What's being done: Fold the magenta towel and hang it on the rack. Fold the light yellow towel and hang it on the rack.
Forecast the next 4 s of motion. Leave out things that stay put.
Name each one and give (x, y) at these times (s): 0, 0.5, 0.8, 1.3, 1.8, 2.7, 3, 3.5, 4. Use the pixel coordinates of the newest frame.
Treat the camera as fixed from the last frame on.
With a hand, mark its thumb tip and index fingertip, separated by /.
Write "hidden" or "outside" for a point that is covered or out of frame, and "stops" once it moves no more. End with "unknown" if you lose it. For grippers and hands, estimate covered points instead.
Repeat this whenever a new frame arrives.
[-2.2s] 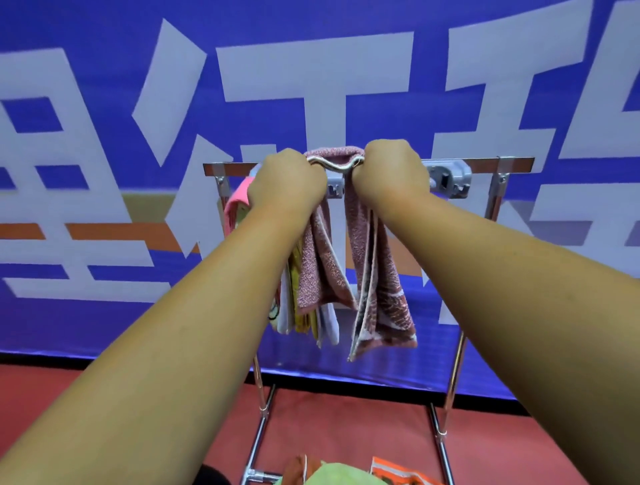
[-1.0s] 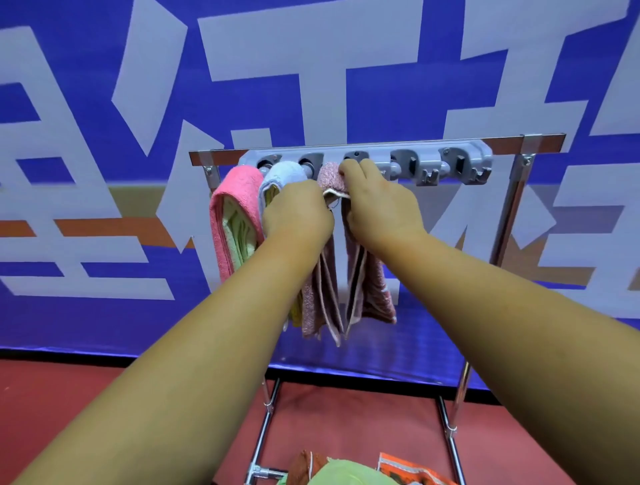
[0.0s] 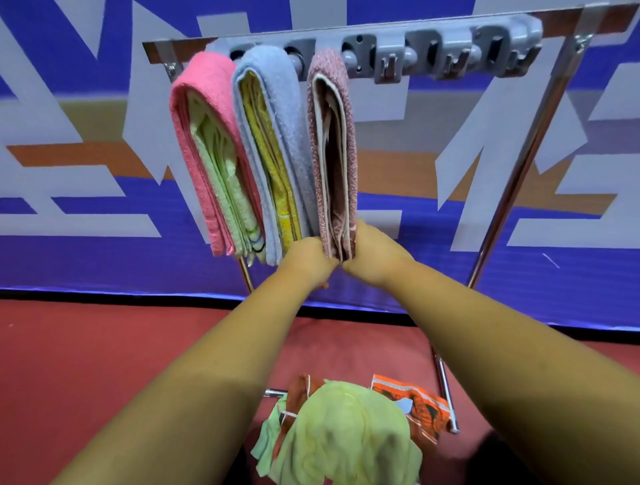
magenta patterned towel: (334, 165) (343, 263) stops
light yellow towel: (348, 438) (348, 438) (348, 438) (348, 400) (348, 403) outside outside (341, 453) (351, 418)
left hand: (334, 257)/(332, 265) (327, 333)/(332, 335) (330, 374)/(331, 379) (315, 441)/(301, 429) (326, 426)/(321, 432) (354, 347)/(355, 336) (344, 337)/(345, 328) (345, 320)/(331, 332) (356, 327)/(340, 345)
right hand: (344, 261)/(340, 250) (356, 328)/(358, 328) (365, 375)/(365, 383) (369, 435)/(372, 440) (355, 451)/(361, 440) (370, 340)/(364, 349) (368, 359)/(352, 344) (354, 330)/(354, 339) (381, 309)/(377, 312)

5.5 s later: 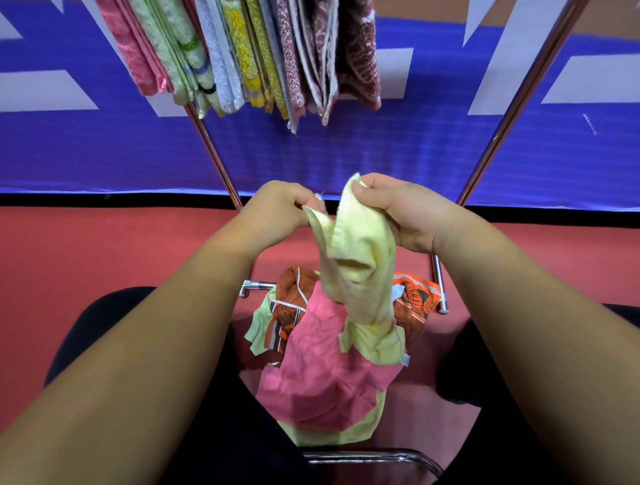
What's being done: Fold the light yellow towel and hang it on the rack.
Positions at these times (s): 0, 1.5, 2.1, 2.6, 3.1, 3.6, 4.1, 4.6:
light yellow towel: (360, 270) (362, 268) (360, 261) (357, 274) (362, 239) outside hidden hidden
left hand: (312, 223)/(322, 219) (312, 240)/(323, 225) (310, 212)/(305, 210) (295, 205)/(289, 200) outside unknown
right hand: (349, 189)/(353, 198) (365, 191)/(376, 191) (377, 189)/(372, 175) (394, 187)/(379, 174) outside unknown

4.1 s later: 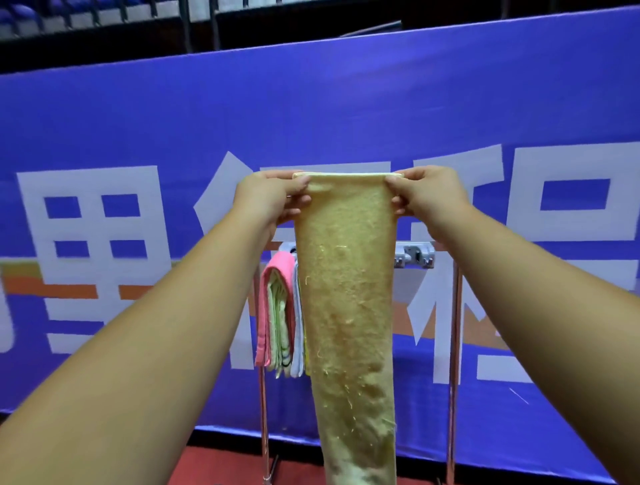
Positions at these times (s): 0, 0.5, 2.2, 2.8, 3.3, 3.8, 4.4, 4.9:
light yellow towel: (350, 325) (338, 341) (340, 368) (346, 362) (343, 357) (337, 349) (346, 370) (347, 346)
left hand: (307, 181)/(303, 178) (302, 207)/(296, 213) (336, 239)/(342, 228) (344, 231)/(319, 238) (357, 264)/(356, 267) (351, 216)/(342, 230) (314, 244)/(326, 257) (341, 270)/(356, 292)
right hand: (390, 180)/(390, 186) (376, 206)/(377, 217) (350, 247)/(343, 251) (360, 221)/(345, 224) (376, 220)/(359, 219) (350, 243)/(324, 269) (340, 267)/(330, 273) (370, 269)/(368, 268)

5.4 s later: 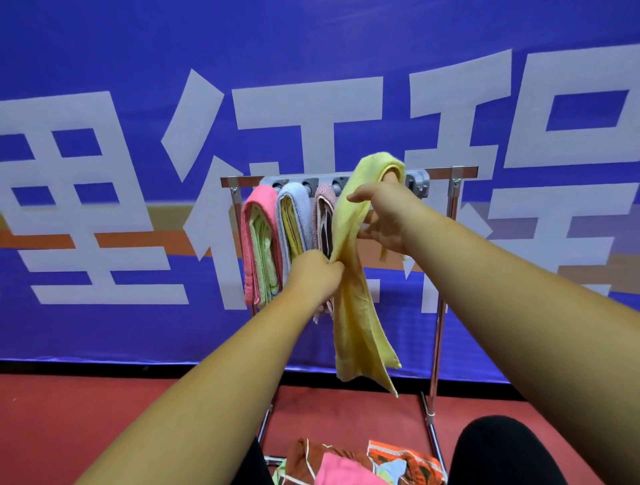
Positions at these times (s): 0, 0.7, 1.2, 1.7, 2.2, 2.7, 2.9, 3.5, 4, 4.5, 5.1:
light yellow towel: (352, 270) (348, 251) (344, 280) (344, 260) (323, 283) (368, 277) (386, 289) (373, 276) (377, 249) (352, 236) (317, 253)
left hand: (336, 266)/(327, 278) (354, 276)/(331, 287) (360, 226)/(361, 214) (350, 189)/(358, 187) (330, 185)/(338, 190) (335, 220)/(326, 215) (370, 233)/(361, 227) (356, 227)/(361, 218) (344, 191)/(344, 191) (301, 167)/(302, 156) (304, 190)/(313, 185)
right hand: (350, 201)/(363, 178) (363, 212)/(377, 185) (379, 204)/(372, 198) (360, 236)/(370, 255) (361, 198)/(349, 198) (371, 196)/(346, 186) (383, 205)/(367, 206) (383, 216)/(370, 221) (378, 192)/(374, 200) (362, 180)/(357, 177) (363, 204)/(349, 192)

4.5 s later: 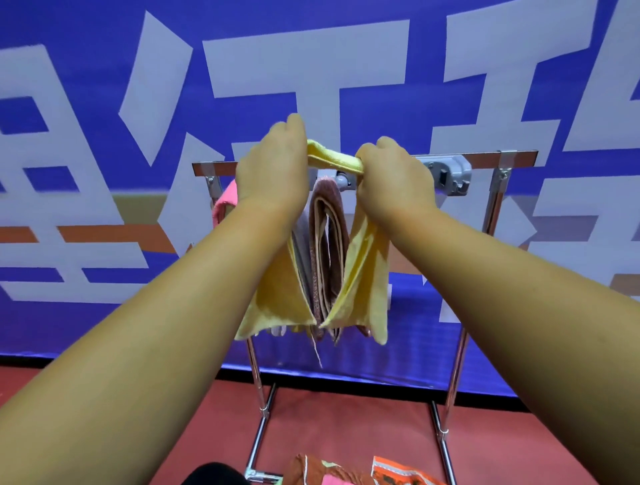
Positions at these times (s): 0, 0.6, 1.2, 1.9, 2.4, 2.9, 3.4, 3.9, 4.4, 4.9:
light yellow towel: (362, 255) (313, 270) (327, 198) (308, 231) (330, 238) (325, 247) (321, 258) (312, 254) (310, 248) (353, 338)
left hand: (290, 156)/(291, 139) (297, 187)/(309, 178) (298, 241)/(299, 232) (303, 265)/(305, 263) (335, 269)/(334, 277) (337, 286)/(338, 286) (323, 298)/(321, 311) (315, 309)/(313, 318) (322, 324)/(321, 313) (313, 372)/(318, 365)
right hand: (378, 174)/(371, 170) (377, 204)/(358, 188) (381, 259)/(378, 240) (320, 284)/(321, 279) (382, 267)/(391, 268) (363, 280)/(375, 281) (362, 285)/(377, 279) (336, 307)/(343, 296) (325, 322)/(332, 304) (357, 364)/(355, 359)

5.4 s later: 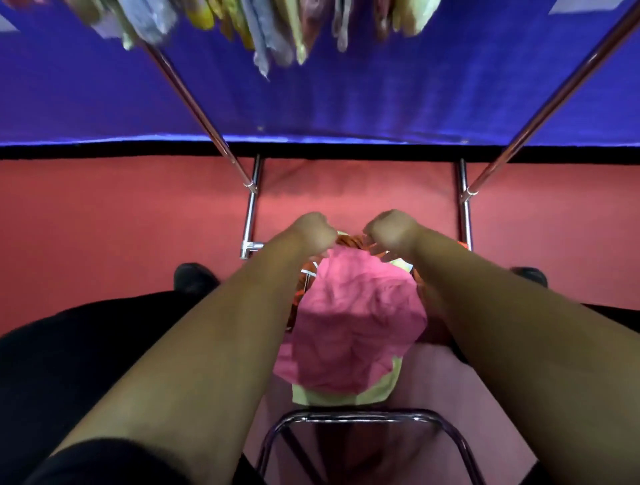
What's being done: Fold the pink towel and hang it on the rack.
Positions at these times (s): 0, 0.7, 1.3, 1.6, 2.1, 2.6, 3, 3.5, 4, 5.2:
pink towel: (352, 322) (357, 317) (358, 306) (352, 279) (391, 294) (364, 251) (367, 271) (390, 264) (340, 290) (367, 268)
left hand: (331, 237)/(334, 243) (346, 287)/(335, 285) (346, 250)/(346, 236) (322, 249)/(313, 238) (345, 163)/(359, 159) (319, 212)/(315, 205) (372, 192)/(351, 194) (338, 169)/(328, 168) (331, 149)/(315, 166) (321, 190)/(343, 177)
right hand: (369, 234)/(366, 238) (374, 290)/(376, 263) (363, 246)/(369, 242) (404, 187)/(392, 202) (400, 219)/(400, 213) (433, 135)/(429, 139) (359, 218)/(357, 202) (390, 185)/(392, 197) (327, 188)/(342, 201) (363, 153)/(360, 171)

